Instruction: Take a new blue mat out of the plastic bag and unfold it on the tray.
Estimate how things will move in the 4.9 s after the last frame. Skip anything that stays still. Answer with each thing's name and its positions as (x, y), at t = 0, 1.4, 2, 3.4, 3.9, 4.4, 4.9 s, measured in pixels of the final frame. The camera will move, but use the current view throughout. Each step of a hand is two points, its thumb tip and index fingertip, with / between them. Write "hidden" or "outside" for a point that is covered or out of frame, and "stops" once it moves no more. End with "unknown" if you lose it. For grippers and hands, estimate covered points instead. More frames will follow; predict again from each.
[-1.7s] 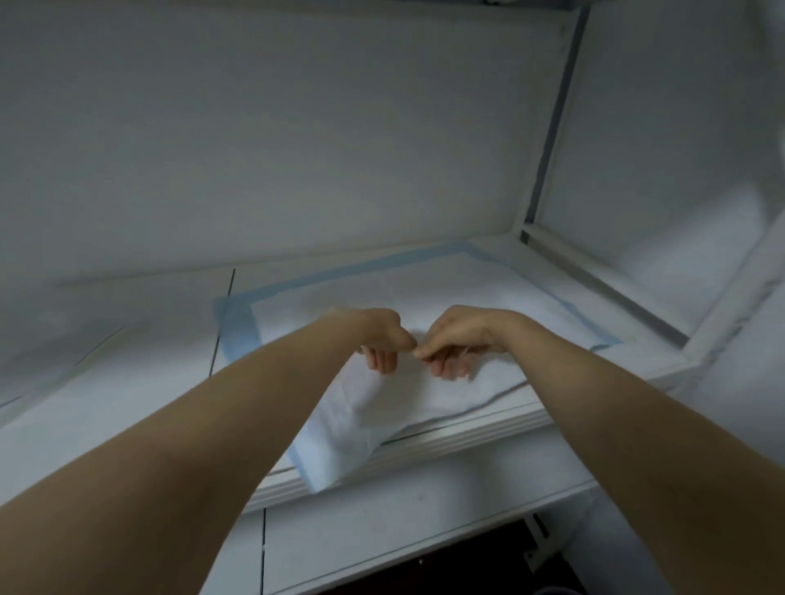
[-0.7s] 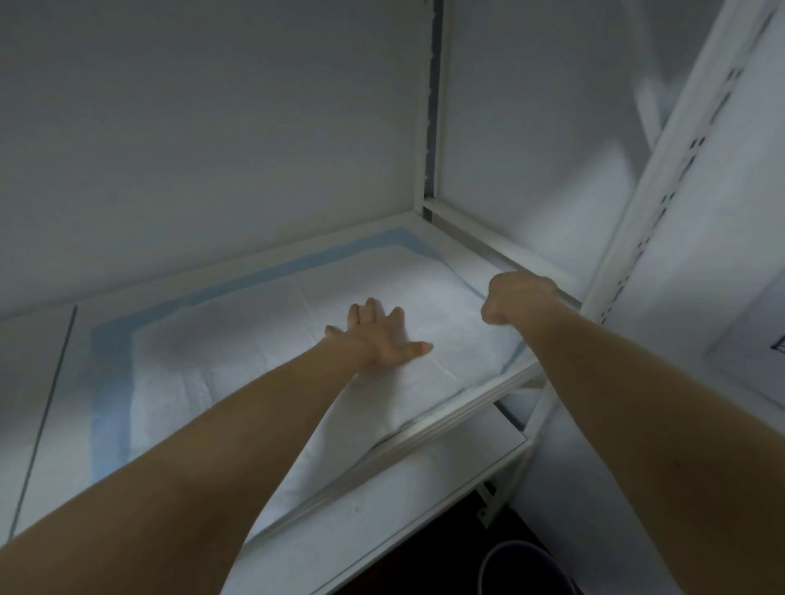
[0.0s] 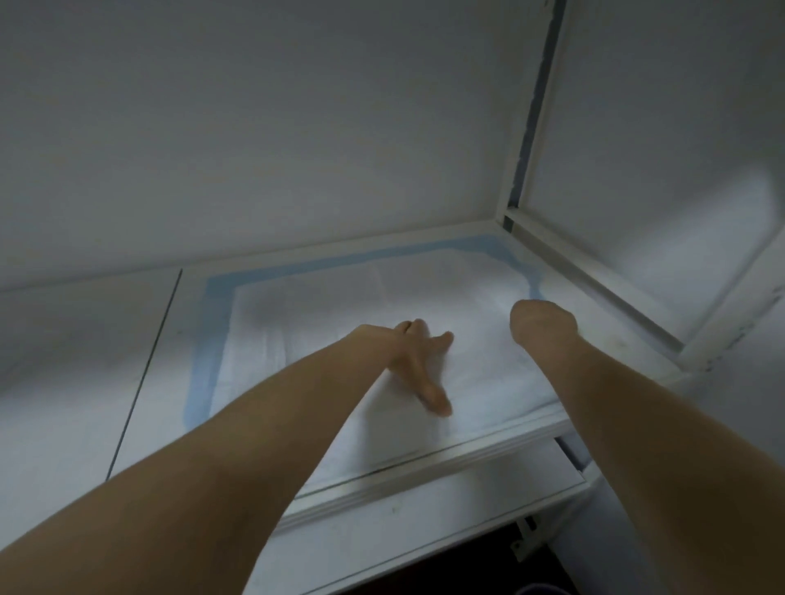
white pad with blue border: (380, 337) (396, 322) (397, 318) (393, 318) (392, 329) (396, 321) (398, 326)
left hand: (444, 412)/(450, 330) (375, 322)/(339, 295) (411, 382)/(401, 315) (344, 320)/(295, 308) (353, 276)/(340, 257) (365, 294)/(329, 266) (327, 291)/(304, 276)
right hand: (532, 329)/(529, 328) (442, 304)/(455, 283) (425, 354)/(413, 304) (430, 296)/(439, 293) (389, 267)/(389, 248) (381, 285)/(396, 261) (349, 287)/(351, 268)

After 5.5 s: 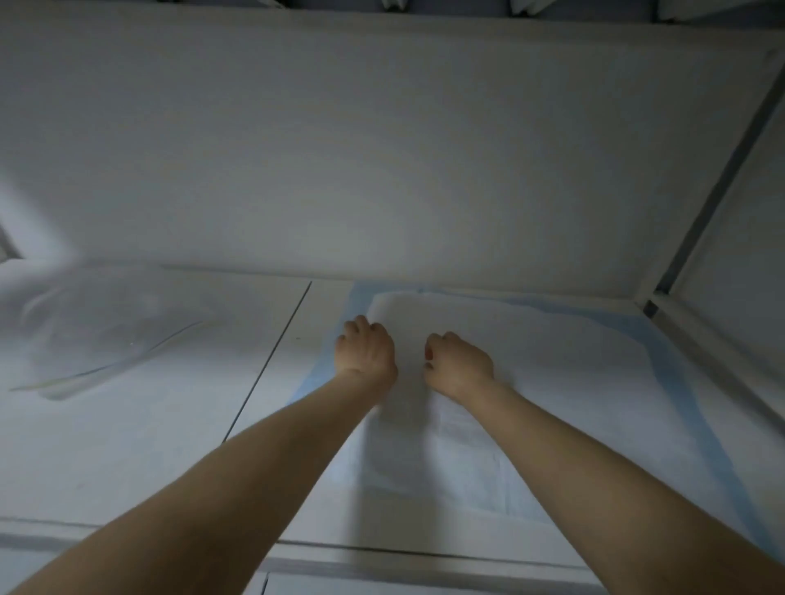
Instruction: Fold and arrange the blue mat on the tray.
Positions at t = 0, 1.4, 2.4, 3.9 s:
white pad with blue border: (505, 390) (495, 385) (493, 394) (485, 383)
left hand: (377, 355)/(369, 332) (376, 340)/(361, 331) (385, 324)/(385, 305) (333, 340)/(349, 386)
right hand: (430, 362)/(432, 352) (386, 391)/(410, 368) (381, 391)/(415, 366) (331, 376)/(348, 384)

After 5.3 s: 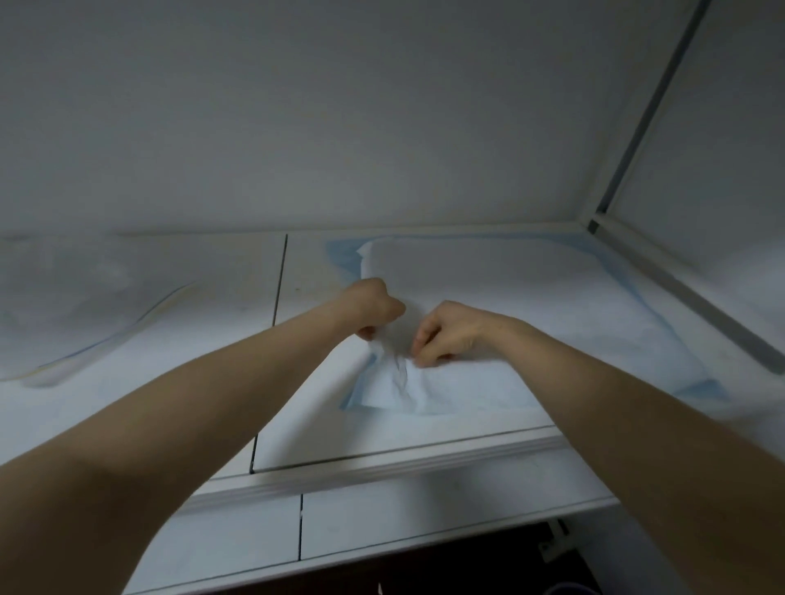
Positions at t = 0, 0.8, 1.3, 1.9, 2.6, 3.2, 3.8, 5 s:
white pad with blue border: (505, 309) (521, 316) (526, 309) (530, 304) (521, 303) (518, 296) (518, 294) (496, 296)
left hand: (394, 305)/(386, 312) (405, 365)/(386, 344) (410, 370)/(365, 303) (398, 349)/(391, 338) (452, 337)/(460, 320) (507, 349)/(502, 338) (539, 361)/(531, 336) (613, 349)/(613, 332)
right hand: (417, 364)/(415, 358) (440, 368)/(427, 360) (448, 361)/(441, 348) (442, 356)/(433, 344) (491, 362)/(478, 351) (521, 360)/(518, 349) (568, 343)/(551, 333) (677, 377)/(690, 346)

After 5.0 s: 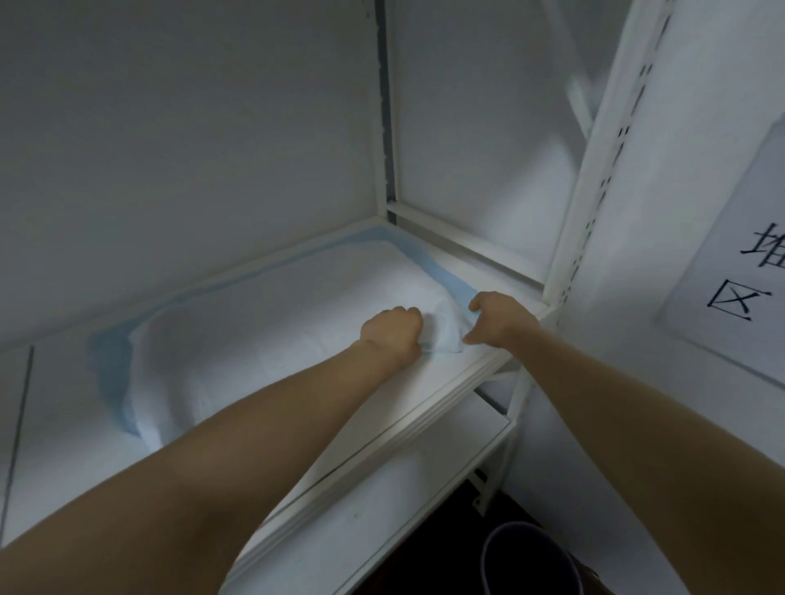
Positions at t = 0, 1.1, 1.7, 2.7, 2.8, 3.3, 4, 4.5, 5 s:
left hand: (407, 337)/(407, 319) (422, 318)/(423, 306) (427, 324)/(422, 309) (420, 293)/(419, 306) (436, 293)/(424, 307) (429, 328)/(397, 282) (427, 310)/(391, 265) (430, 322)/(392, 275) (428, 332)/(394, 286)
right hand: (468, 337)/(471, 304) (441, 280)/(438, 298) (440, 307)/(444, 297) (447, 271)/(447, 278) (442, 275)/(447, 286) (412, 294)/(429, 286) (406, 265)/(431, 279) (411, 286)/(425, 296) (409, 291)/(430, 296)

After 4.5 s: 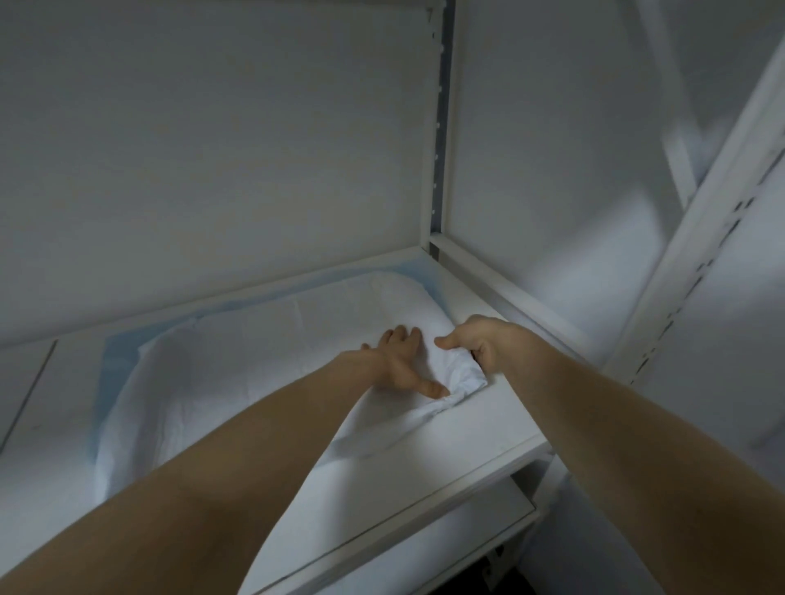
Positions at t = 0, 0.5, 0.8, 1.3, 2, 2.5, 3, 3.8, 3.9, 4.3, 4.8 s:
white pad with blue border: (297, 366) (298, 368) (303, 363) (308, 376) (314, 370) (314, 374) (310, 360) (312, 349) (309, 350) (298, 359) (291, 366)
left hand: (446, 391)/(415, 324) (442, 402)/(415, 335) (424, 359)/(406, 320) (414, 340)/(390, 300) (364, 287)/(365, 282) (359, 276)/(364, 274) (355, 266)/(359, 264) (390, 266)/(375, 268) (388, 267)/(373, 267) (355, 280)/(349, 282) (335, 277)/(311, 289)
right hand: (432, 343)/(449, 353) (430, 347)/(455, 353) (437, 296)/(434, 309) (402, 297)/(409, 299) (386, 299)/(405, 283) (383, 296)/(403, 282) (384, 285)/(385, 279) (387, 273)/(385, 265) (386, 272)/(385, 267) (379, 278)/(382, 276) (383, 270)/(386, 267)

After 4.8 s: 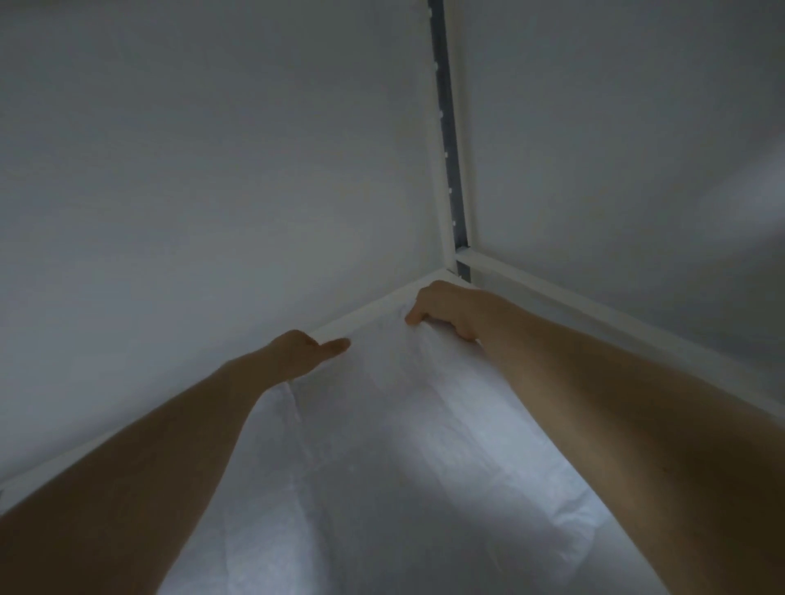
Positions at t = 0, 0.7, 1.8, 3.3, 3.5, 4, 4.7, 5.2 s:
white pad with blue border: (307, 478) (316, 488) (342, 533) (365, 525) (355, 548) (361, 533) (369, 519) (381, 519)
left hand: (346, 338)/(318, 357) (362, 345)/(316, 362) (123, 465)/(134, 435) (115, 479)/(99, 502) (31, 567)/(35, 555) (75, 543)/(62, 553) (144, 478)/(156, 483) (141, 480)/(129, 451)
right hand: (408, 318)/(411, 311) (415, 334)/(421, 332) (252, 412)/(243, 394) (227, 422)/(224, 410) (178, 454)/(175, 437) (150, 447)/(154, 436) (148, 437)/(157, 428) (151, 467)/(161, 451)

